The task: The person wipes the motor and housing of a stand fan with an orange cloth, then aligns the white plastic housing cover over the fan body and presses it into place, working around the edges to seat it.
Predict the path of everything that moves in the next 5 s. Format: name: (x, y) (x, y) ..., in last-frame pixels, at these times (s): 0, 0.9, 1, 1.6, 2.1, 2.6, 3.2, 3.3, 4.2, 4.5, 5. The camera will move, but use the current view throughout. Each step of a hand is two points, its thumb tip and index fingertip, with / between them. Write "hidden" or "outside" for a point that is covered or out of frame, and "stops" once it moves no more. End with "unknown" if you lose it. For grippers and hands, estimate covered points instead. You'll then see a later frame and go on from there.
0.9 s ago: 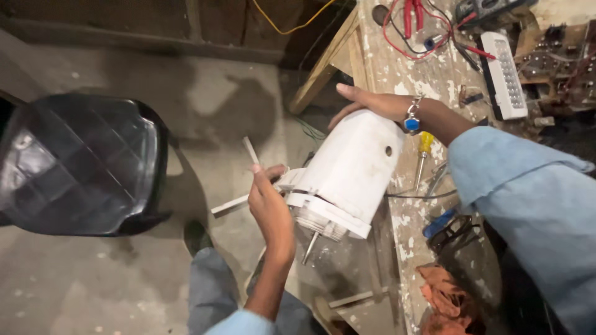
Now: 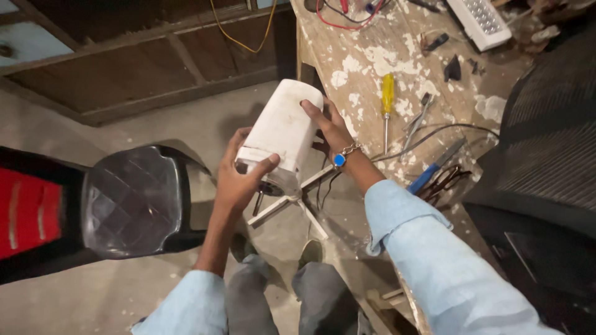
stand fan with white motor housing: (281, 137) (269, 130) (268, 130) (274, 130) (296, 138) (292, 143) (272, 163) (270, 167) (299, 144) (302, 142) (299, 138)
left hand: (275, 158)/(257, 130) (251, 149)/(244, 123) (249, 149)/(244, 124) (261, 146)/(245, 120) (283, 167)/(274, 133) (275, 189)/(278, 102) (235, 179)/(293, 163) (235, 176)/(290, 172) (292, 92)/(342, 38) (285, 115)/(349, 76) (294, 126)/(337, 84)
right hand: (306, 104)/(310, 98) (288, 189)/(289, 175) (282, 195)/(286, 181) (286, 190)/(290, 179) (305, 138)/(340, 109) (293, 143)/(336, 126) (273, 170)/(311, 151) (272, 174)/(313, 153) (257, 204)/(349, 243) (267, 193)/(338, 214) (262, 196)/(341, 216)

